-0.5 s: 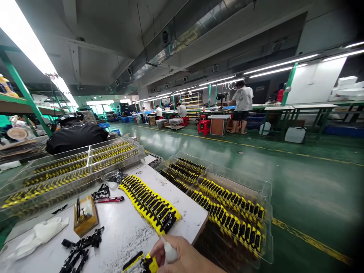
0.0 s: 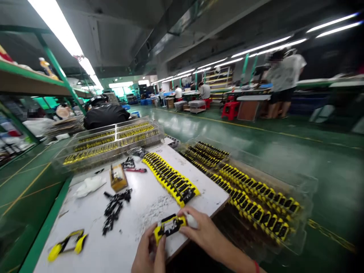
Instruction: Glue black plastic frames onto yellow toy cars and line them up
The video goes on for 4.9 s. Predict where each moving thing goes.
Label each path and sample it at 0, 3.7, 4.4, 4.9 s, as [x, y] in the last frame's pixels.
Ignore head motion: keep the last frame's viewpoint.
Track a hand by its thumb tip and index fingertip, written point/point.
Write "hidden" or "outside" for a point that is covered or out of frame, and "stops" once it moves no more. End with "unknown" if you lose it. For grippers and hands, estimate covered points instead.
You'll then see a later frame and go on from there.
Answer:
white glue bottle: [192, 221] hidden [121, 208] [119, 206]
yellow and black toy car: [170, 225] [182, 201] stops
yellow and black toy car: [68, 245] [57, 260] outside [58, 272]
small black plastic frame: hidden hidden [116, 216] [108, 222]

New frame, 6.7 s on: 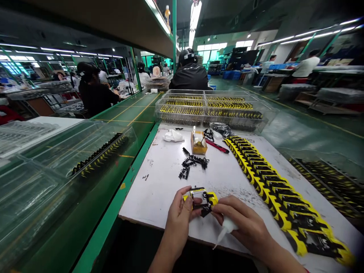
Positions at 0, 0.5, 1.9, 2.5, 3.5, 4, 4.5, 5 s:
white glue bottle: [227, 226] [218, 219] [210, 205] [226, 198] [230, 202] [221, 215] [218, 213] [235, 206]
yellow and black toy car: [200, 199] [199, 197] [201, 205] [205, 204] [206, 207] [203, 209] [203, 207] [208, 207]
small black plastic frame: [206, 209] [201, 202] hidden [207, 209] [209, 212] stops
left hand: [192, 194]/[191, 188] [192, 197]/[192, 189] [197, 197]/[202, 197] [202, 204]/[198, 195] [205, 206]/[199, 196] [204, 205]/[202, 199] [201, 203]/[201, 198] [206, 208]/[199, 196]
right hand: [222, 214]/[213, 212] [217, 211]/[207, 207] [214, 207]/[214, 206] [215, 201]/[213, 193] [219, 207]/[217, 197] [221, 217]/[215, 216] [218, 215]/[214, 213] [219, 206]/[217, 203]

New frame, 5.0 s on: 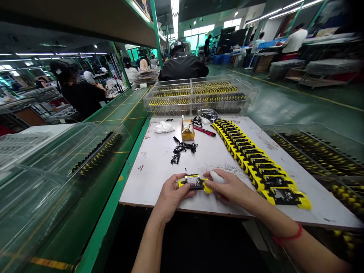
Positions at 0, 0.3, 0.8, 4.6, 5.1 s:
white glue bottle: [217, 177] [215, 181] [213, 181] [195, 161] [194, 155]
yellow and black toy car: [195, 183] [195, 183] [194, 183] [194, 176] [187, 175]
right hand: [203, 180]/[204, 179] [201, 185]/[202, 185] [201, 185]/[199, 181] [187, 163]/[192, 168] unknown

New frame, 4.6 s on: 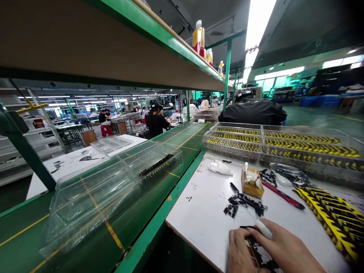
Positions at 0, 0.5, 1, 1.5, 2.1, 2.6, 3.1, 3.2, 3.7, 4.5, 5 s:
white glue bottle: [264, 229] [263, 221] [262, 212] [282, 238] [267, 234] [264, 233] [284, 240] [284, 241] [281, 242] stops
yellow and black toy car: [259, 250] [248, 241] [236, 227] [237, 232] [239, 234] [239, 234] [236, 231] stops

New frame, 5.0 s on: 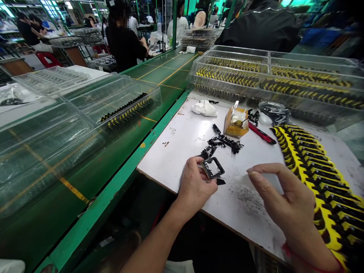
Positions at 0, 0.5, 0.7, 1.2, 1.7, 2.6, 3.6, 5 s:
white glue bottle: [266, 183] [271, 171] [274, 159] [271, 118] [305, 129] [282, 162] [310, 169] [282, 143]
thin dark metal rod: [242, 121] [242, 121] [242, 121] [249, 116] [260, 120] [238, 161] [247, 165] hidden
right hand: [251, 172]/[251, 174] [277, 156]/[266, 158] [276, 150]/[266, 154] [248, 117]/[253, 119] [268, 121]/[271, 120] [249, 155]/[252, 153] [268, 157]/[271, 155] [271, 135]/[262, 141]

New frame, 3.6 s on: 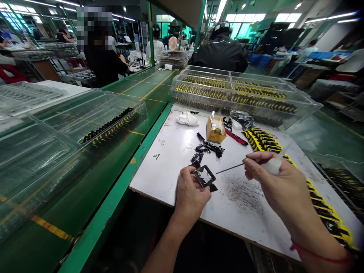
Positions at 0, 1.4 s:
white glue bottle: [274, 165] [252, 145]
right hand: [244, 159]/[246, 157] [243, 140]/[238, 145]

